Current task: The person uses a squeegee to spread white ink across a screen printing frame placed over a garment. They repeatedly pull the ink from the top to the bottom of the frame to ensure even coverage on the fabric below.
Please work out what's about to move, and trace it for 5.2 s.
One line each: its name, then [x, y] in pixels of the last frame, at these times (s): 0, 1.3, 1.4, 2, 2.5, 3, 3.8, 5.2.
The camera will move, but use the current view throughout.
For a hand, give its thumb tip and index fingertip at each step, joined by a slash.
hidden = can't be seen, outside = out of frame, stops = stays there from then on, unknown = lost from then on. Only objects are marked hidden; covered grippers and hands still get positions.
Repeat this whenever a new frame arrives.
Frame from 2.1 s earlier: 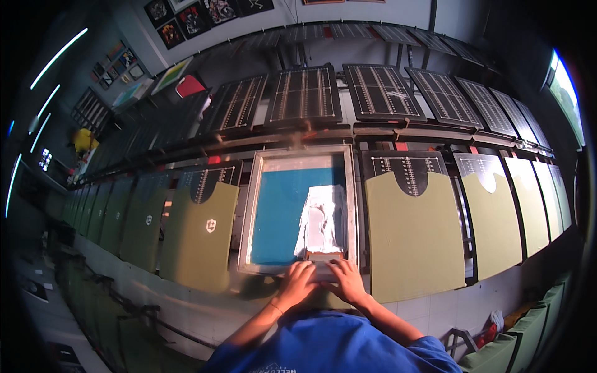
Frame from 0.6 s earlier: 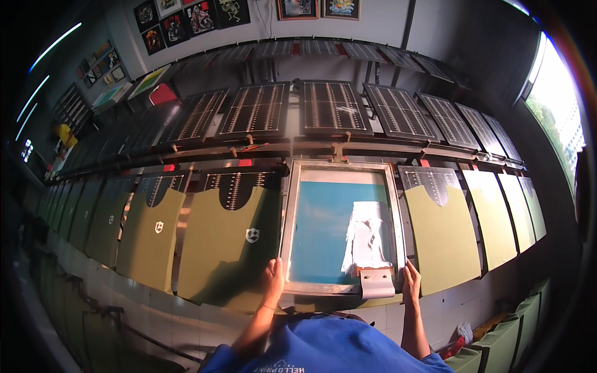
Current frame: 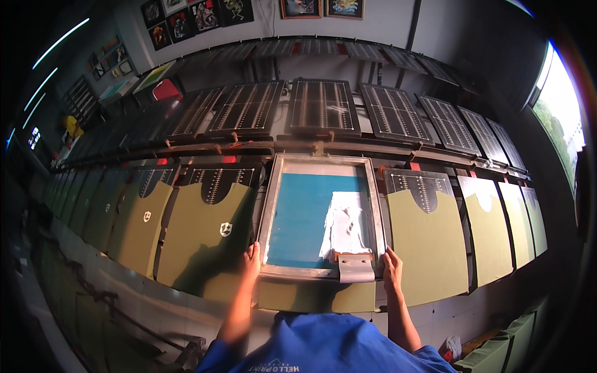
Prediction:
metal-handled squeegee: [355, 267] [351, 271] [351, 271] [353, 229] [348, 246] [349, 243] [349, 234] [350, 255]
left hand: [255, 243]/[256, 244] [281, 255]/[279, 250] [306, 266]/[306, 265] [345, 281]/[351, 289] [343, 281]/[350, 291] [341, 246]/[343, 243] [339, 237]/[347, 229] [341, 265]/[348, 254]
right hand: [385, 253]/[386, 247] [379, 258]/[384, 253] [360, 278]/[368, 263] [362, 233]/[359, 229] [358, 251]/[355, 243] [356, 245]/[353, 241] [356, 238]/[352, 231] [358, 266]/[354, 255]

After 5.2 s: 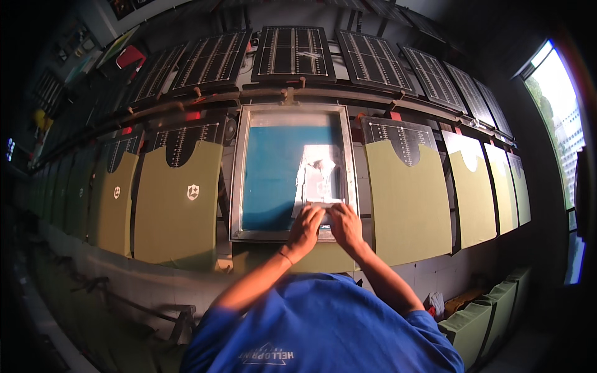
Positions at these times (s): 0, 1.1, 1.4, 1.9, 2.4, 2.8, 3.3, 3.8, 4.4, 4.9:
aluminium screen printing frame with blue mesh: [294, 172] [295, 171] [316, 172] [411, 177] [403, 173] [406, 173] [399, 174] [401, 175] [400, 174] [405, 174]
metal-handled squeegee: [326, 212] [328, 227] [354, 234] [440, 225] [436, 218] [438, 220] [438, 220] [438, 220] [438, 220] [432, 221]
left hand: [315, 222]/[323, 210] [235, 212]/[232, 216] [250, 218]/[240, 221] [355, 215]/[352, 221] [346, 211]/[334, 211] [347, 212]/[347, 217] [341, 218]/[334, 222] [345, 215]/[342, 217] [418, 246]/[416, 251] [424, 238]/[426, 241]
right hand: [335, 223]/[329, 211] [363, 211]/[355, 214] [386, 217]/[378, 215] [456, 213]/[448, 214] [450, 206]/[443, 205] [454, 206]/[446, 206] [442, 210]/[439, 210] [443, 211]/[439, 209] [440, 208]/[437, 207] [428, 231]/[425, 220]

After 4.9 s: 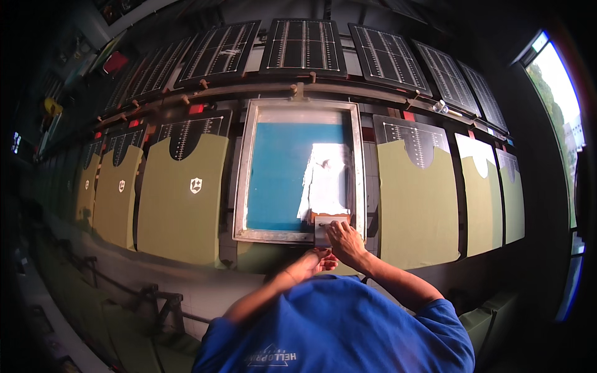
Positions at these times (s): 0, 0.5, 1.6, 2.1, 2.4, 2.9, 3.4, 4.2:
metal-handled squeegee: [330, 230] [333, 163] [331, 201] [331, 214] [330, 196] [329, 212] [327, 181] [329, 226]
left hand: [330, 249]/[333, 254] [329, 243]/[333, 250] [323, 212]/[328, 201] [320, 219]/[328, 209] [319, 205]/[328, 194] [320, 222]/[326, 209] [320, 188]/[327, 177] [315, 240]/[322, 227]
right hand: [333, 242]/[329, 227] [345, 168]/[344, 165] [338, 207]/[335, 202] [337, 219]/[334, 210] [335, 202]/[333, 197] [335, 217]/[333, 209] [333, 184]/[331, 182] [332, 240]/[327, 224]

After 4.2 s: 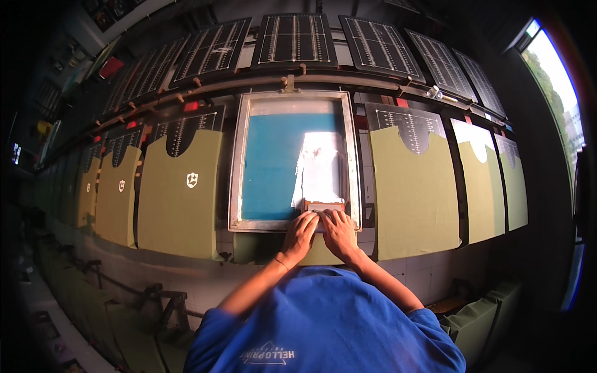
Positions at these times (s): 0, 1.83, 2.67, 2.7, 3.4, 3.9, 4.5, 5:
aluminium screen printing frame with blue mesh: [295, 159] [414, 171] [416, 162] [416, 162] [409, 162] stops
metal-handled squeegee: [324, 214] [437, 225] [434, 214] [434, 214] [434, 214] [434, 214] [431, 214] [431, 198]
left hand: [311, 229]/[316, 216] [356, 208]/[342, 214] [357, 198]/[353, 207] [356, 198]/[352, 205] [351, 201]/[344, 208] [355, 211]/[353, 212] [424, 232]/[424, 236] [425, 222]/[429, 230]
right hand: [327, 229]/[322, 212] [459, 208]/[453, 206] [460, 197]/[455, 195] [460, 197]/[455, 195] [453, 199]/[449, 199] [456, 201]/[448, 201] [446, 216]/[447, 203] [446, 200]/[444, 196]

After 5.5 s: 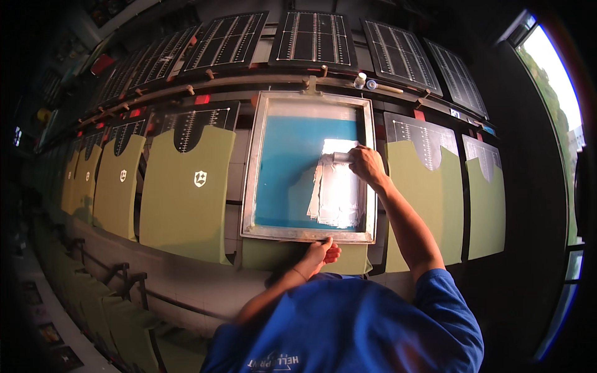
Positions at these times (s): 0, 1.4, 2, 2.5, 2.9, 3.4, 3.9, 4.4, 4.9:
aluminium screen printing frame with blue mesh: [311, 166] [313, 165] [313, 165] [313, 165] [313, 165] [313, 165] [313, 164] [311, 164] [377, 181]
metal-handled squeegee: [342, 158] [339, 223] [343, 184] [339, 199] [341, 168] [336, 228] [330, 230] [331, 226] [399, 245]
left hand: [330, 237]/[335, 247] [329, 226]/[337, 216] [334, 190]/[343, 178] [330, 205]/[339, 194] [332, 174]/[342, 164] [325, 245]/[334, 232] [255, 211]/[246, 203] [235, 196]/[235, 210] [298, 222]/[296, 233]
right hand: [352, 164]/[353, 159] [349, 228]/[344, 217] [354, 191]/[349, 182] [349, 203]/[345, 194] [351, 173]/[346, 167] [342, 244]/[339, 226] [368, 214]/[367, 208] [369, 213]/[368, 206] [430, 230]/[425, 223]

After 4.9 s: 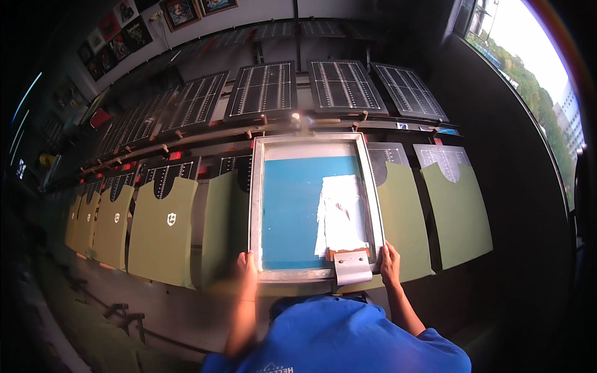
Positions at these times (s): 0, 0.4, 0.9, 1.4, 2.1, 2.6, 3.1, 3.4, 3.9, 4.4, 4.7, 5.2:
aluminium screen printing frame with blue mesh: [313, 207] [377, 200] [377, 194] [378, 194] [369, 196] [371, 196] [366, 196] [367, 196] [375, 195] stops
metal-handled squeegee: [352, 267] [409, 252] [409, 240] [408, 243] [408, 243] [408, 243] [408, 243] [408, 243] [407, 242] [402, 225] [395, 183] [404, 233]
left hand: [248, 251]/[249, 262] [324, 241]/[321, 250] [320, 234]/[318, 241] [318, 233]/[321, 243] [302, 242]/[306, 244] [311, 240]/[308, 240] [361, 260]/[365, 268] [360, 261]/[363, 271] [383, 259]/[391, 267] [387, 254]/[394, 261] [388, 254]/[394, 261] [398, 264]/[389, 270]
right hand: [385, 247]/[381, 241] [434, 236]/[427, 233] [432, 222]/[426, 219] [434, 222]/[430, 219] [423, 229]/[421, 226] [426, 228]/[420, 228] [423, 232]/[419, 230] [423, 232]/[418, 231] [409, 258]/[412, 240] [410, 227]/[407, 223] [403, 187]/[400, 182] [413, 236]/[409, 230]

